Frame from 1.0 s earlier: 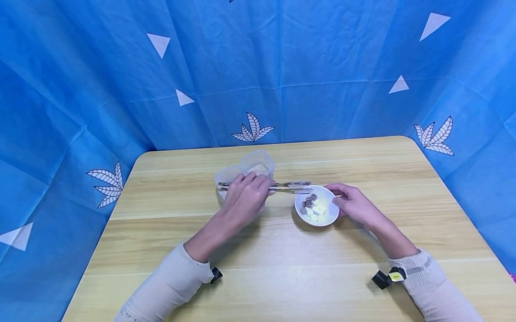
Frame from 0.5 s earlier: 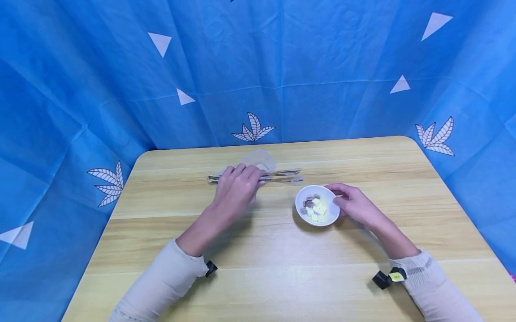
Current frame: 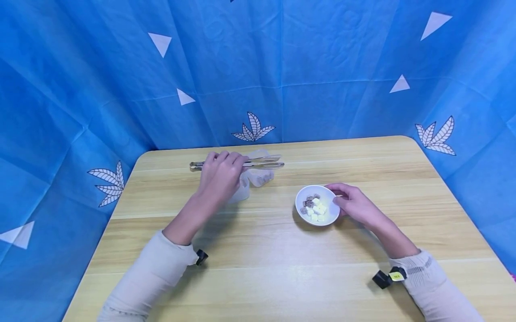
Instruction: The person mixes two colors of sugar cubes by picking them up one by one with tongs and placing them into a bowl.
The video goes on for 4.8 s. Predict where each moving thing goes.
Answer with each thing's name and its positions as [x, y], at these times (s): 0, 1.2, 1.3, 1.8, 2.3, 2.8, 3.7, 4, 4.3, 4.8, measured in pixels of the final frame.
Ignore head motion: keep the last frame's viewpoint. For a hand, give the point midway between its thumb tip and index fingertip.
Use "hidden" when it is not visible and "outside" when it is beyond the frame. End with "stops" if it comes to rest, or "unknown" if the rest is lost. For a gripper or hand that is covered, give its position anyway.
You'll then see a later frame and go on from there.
metal tongs: [238, 165] [235, 156] [237, 156] [241, 156] [242, 158] [238, 158] [230, 161] [228, 163] [226, 165] [225, 167]
left hand: [243, 161] [238, 159] [240, 158] [244, 158] [244, 160] [241, 162] [233, 158] [233, 160] stops

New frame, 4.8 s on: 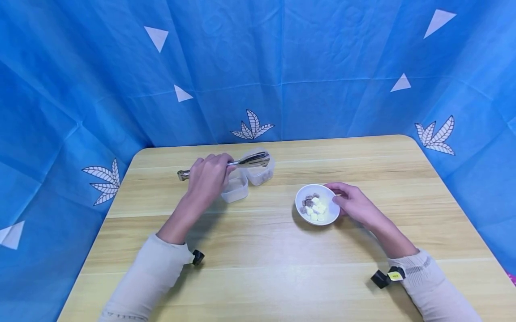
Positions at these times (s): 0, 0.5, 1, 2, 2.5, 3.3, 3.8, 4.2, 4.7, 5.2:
metal tongs: [224, 166] [239, 170] [257, 179] [261, 179] [244, 168] [221, 153] [230, 144] [239, 147] [247, 148] [250, 151]
brown sugar cube: [265, 162] [280, 168] [298, 179] [303, 205] stops
left hand: [230, 162] [245, 167] [262, 176] [266, 176] [249, 165] [229, 150] [234, 144] [240, 146] [247, 149] [251, 153]

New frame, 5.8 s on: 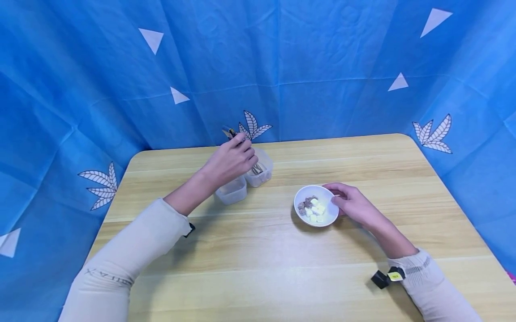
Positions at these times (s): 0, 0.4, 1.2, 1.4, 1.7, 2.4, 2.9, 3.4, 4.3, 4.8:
metal tongs: [244, 151] [238, 151] [227, 150] [227, 152] [233, 157] [250, 170] [264, 178] [268, 182] [244, 167] [232, 159]
brown sugar cube: hidden hidden [264, 162] [266, 163] [275, 166] [293, 180] [306, 191] [306, 196] stops
left hand: [243, 154] [238, 152] [230, 149] [232, 151] [238, 156] [256, 170] [269, 180] [272, 183] [251, 167] [240, 159]

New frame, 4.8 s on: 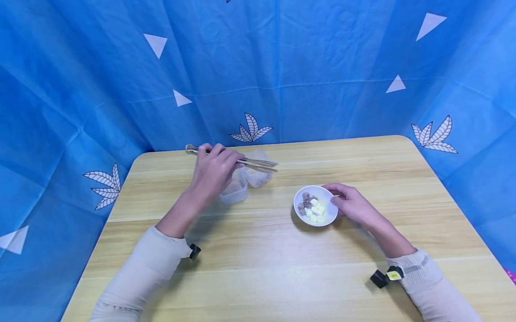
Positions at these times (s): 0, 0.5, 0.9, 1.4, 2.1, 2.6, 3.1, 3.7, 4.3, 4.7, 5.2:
metal tongs: [232, 158] [224, 149] [228, 149] [239, 150] [242, 154] [242, 155] [238, 153] [232, 152] [224, 149] [226, 150] [240, 159]
brown sugar cube: hidden hidden hidden hidden hidden hidden hidden hidden [261, 165] [269, 164] [284, 172]
left hand: [240, 159] [231, 151] [231, 150] [239, 154] [242, 160] [242, 161] [239, 157] [233, 152] [229, 149] [234, 151] [247, 160]

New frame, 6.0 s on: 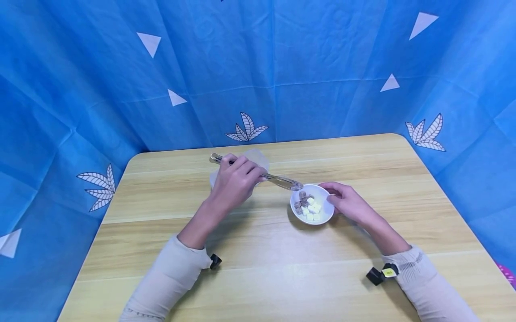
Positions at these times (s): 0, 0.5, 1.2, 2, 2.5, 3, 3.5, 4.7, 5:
metal tongs: [256, 173] [257, 174] [242, 163] [225, 149] [220, 146] [227, 148] [236, 150] [248, 153] [251, 153]
brown sugar cube: [297, 187] [299, 199] [299, 199] [299, 199] [299, 199] [299, 199] [299, 199] hidden hidden
left hand: [263, 174] [263, 175] [250, 164] [233, 150] [225, 145] [229, 147] [236, 154] [247, 157] [249, 157]

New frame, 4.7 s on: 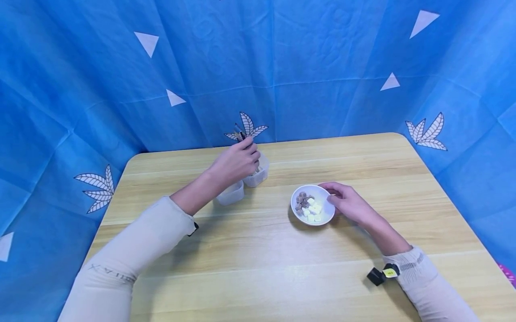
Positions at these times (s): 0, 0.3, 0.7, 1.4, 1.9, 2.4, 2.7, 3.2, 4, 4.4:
metal tongs: [248, 153] [250, 153] [249, 155] [242, 156] [234, 155] [226, 153] [221, 151] [220, 154] [233, 162] [244, 171]
brown sugar cube: hidden hidden hidden hidden hidden [256, 169] [257, 165] [264, 163] [277, 170] [287, 181]
left hand: [246, 157] [248, 157] [248, 159] [242, 159] [235, 157] [229, 152] [228, 152] [229, 154] [241, 163] [252, 172]

